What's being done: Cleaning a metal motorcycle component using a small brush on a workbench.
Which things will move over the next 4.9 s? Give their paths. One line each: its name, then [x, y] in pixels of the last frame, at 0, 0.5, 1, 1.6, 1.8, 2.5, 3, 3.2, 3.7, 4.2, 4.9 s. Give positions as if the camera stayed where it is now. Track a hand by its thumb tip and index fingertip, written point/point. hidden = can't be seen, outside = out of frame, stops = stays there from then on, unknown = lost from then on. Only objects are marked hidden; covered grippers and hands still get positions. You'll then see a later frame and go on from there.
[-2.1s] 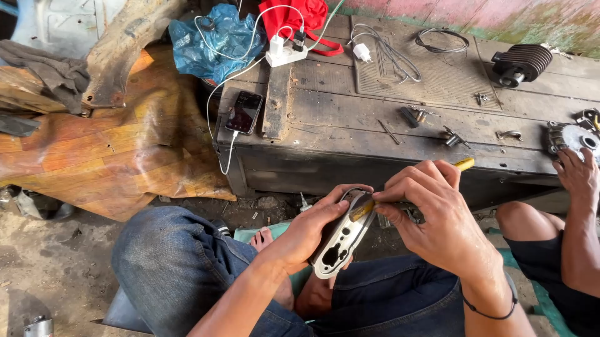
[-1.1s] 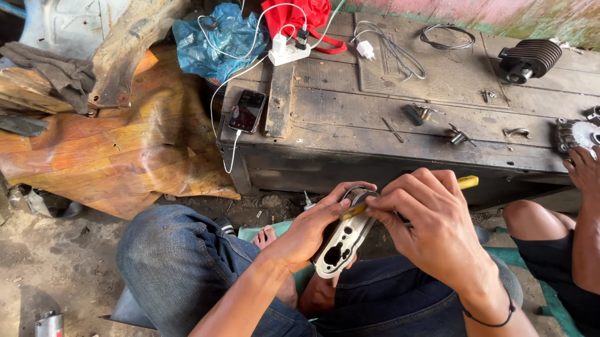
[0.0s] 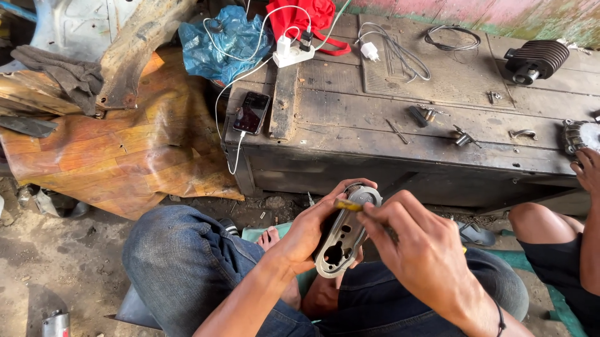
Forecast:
small yellow-handled brush: [400, 226] [400, 222] [376, 224] [402, 199] [385, 212] [415, 190] [392, 207] [391, 207] [403, 197] [409, 191] [397, 200]
left hand: [346, 188]/[375, 186] [349, 192]/[375, 186] [352, 197]/[375, 191] [356, 200]/[375, 194] [357, 201]/[376, 196] [354, 198]/[375, 192] [354, 200]/[376, 194] [354, 200]/[375, 194] [353, 198]/[375, 196] stops
right hand: [365, 218]/[377, 219] [355, 221]/[371, 223] [346, 244]/[340, 247] [379, 212]/[358, 224] [368, 224]/[352, 231] [388, 201]/[368, 210] [374, 228]/[348, 231] [372, 227]/[347, 232] [378, 214]/[355, 224] [382, 200]/[362, 214] [381, 216]/[352, 224]

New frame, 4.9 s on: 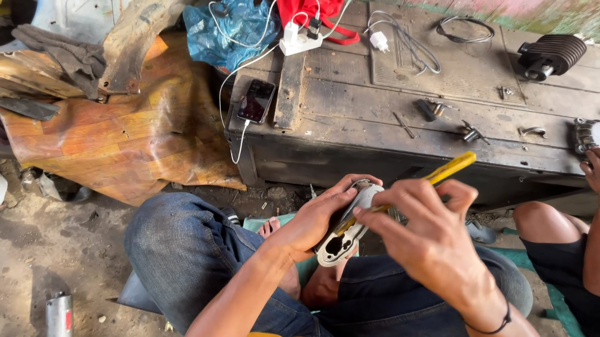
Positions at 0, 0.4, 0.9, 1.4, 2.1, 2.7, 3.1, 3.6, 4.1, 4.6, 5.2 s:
small yellow-handled brush: [405, 194] [387, 208] [480, 159] [427, 175] [408, 192] [425, 179] [413, 184] [423, 181] [398, 203] [403, 194] [388, 211]
left hand: [358, 187]/[379, 184] [356, 189]/[377, 186] [357, 193]/[388, 193] [359, 194]/[381, 186] [361, 194]/[381, 190] [359, 193]/[381, 188] [358, 192]/[376, 185] [355, 195]/[377, 186] [359, 194]/[380, 191] [353, 192]/[375, 188] [360, 198]/[380, 193]
right hand: [388, 210]/[358, 217] [361, 237]/[339, 232] [434, 161]/[437, 163] [392, 191]/[385, 188] [394, 206]/[366, 214] [407, 195]/[378, 199] [389, 201]/[362, 210] [399, 191]/[372, 202] [385, 224]/[354, 224] [374, 219]/[357, 220] [368, 236]/[346, 230]

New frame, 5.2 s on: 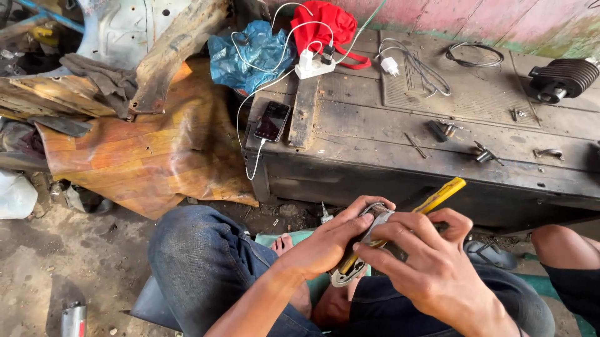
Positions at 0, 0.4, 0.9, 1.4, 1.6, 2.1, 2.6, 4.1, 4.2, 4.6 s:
small yellow-handled brush: [401, 227] [437, 197] [405, 215] [401, 223] [433, 197] [418, 215] [401, 225] [435, 198] [413, 216] [400, 219]
right hand: [381, 250]/[359, 244] [419, 206]/[384, 216] [388, 234]/[364, 234] [389, 242]/[361, 248] [410, 209]/[388, 216] [404, 230]/[376, 235] [384, 251]/[359, 245] [420, 211]/[388, 215] [391, 235]/[369, 239] [391, 238]/[360, 242]

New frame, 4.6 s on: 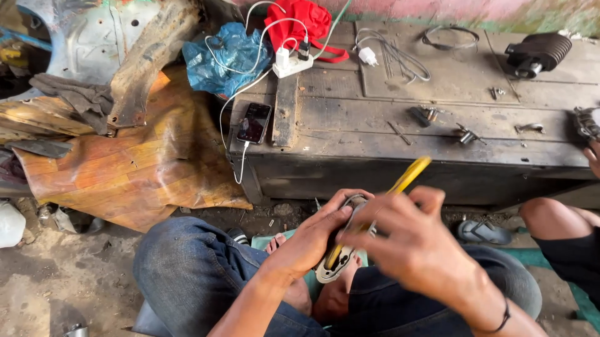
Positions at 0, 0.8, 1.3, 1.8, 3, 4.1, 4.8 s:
small yellow-handled brush: [378, 213] [380, 214] [372, 220] [468, 163] [374, 216] [384, 212] [377, 214]
right hand: [371, 232]/[340, 239] [371, 238]/[342, 241] [358, 245]/[337, 245] [425, 171]/[427, 174] [359, 234]/[341, 242] [365, 227]/[345, 236] [371, 237]/[343, 237]

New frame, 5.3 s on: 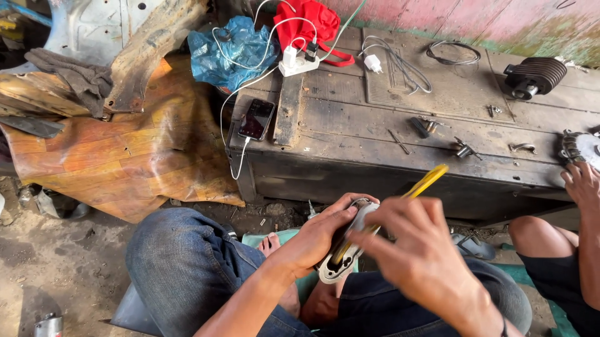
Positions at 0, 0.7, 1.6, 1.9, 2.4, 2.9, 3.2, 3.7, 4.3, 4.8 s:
small yellow-handled brush: [390, 214] [385, 218] [377, 227] [376, 227] [404, 205] [396, 211] [393, 210] [385, 219] [380, 221] [395, 209]
right hand: [369, 239]/[351, 235] [368, 245]/[349, 240] [366, 251]/[340, 247] [357, 249]/[344, 251] [381, 221]/[362, 222] [375, 228]/[354, 230] [373, 229]/[353, 232] [365, 236]/[348, 239] [363, 241]/[344, 244] [377, 230]/[351, 230]

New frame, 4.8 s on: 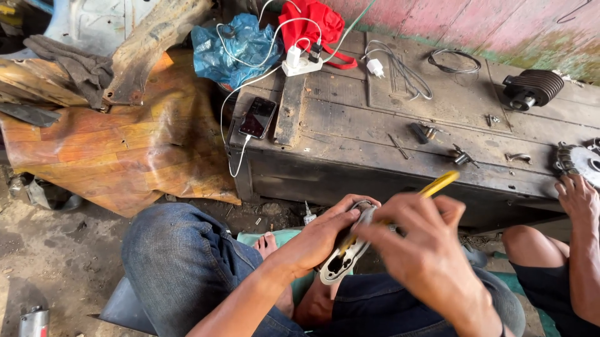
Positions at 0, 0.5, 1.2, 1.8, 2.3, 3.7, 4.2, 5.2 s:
small yellow-handled brush: [398, 212] [412, 203] [383, 224] [405, 210] [399, 218] [415, 206] [393, 219] [416, 201]
right hand: [380, 232]/[354, 232] [395, 214]/[369, 216] [373, 241]/[350, 244] [395, 225]/[369, 227] [386, 235]/[365, 236] [402, 219]/[375, 219] [373, 240]/[355, 235] [396, 210]/[374, 215]

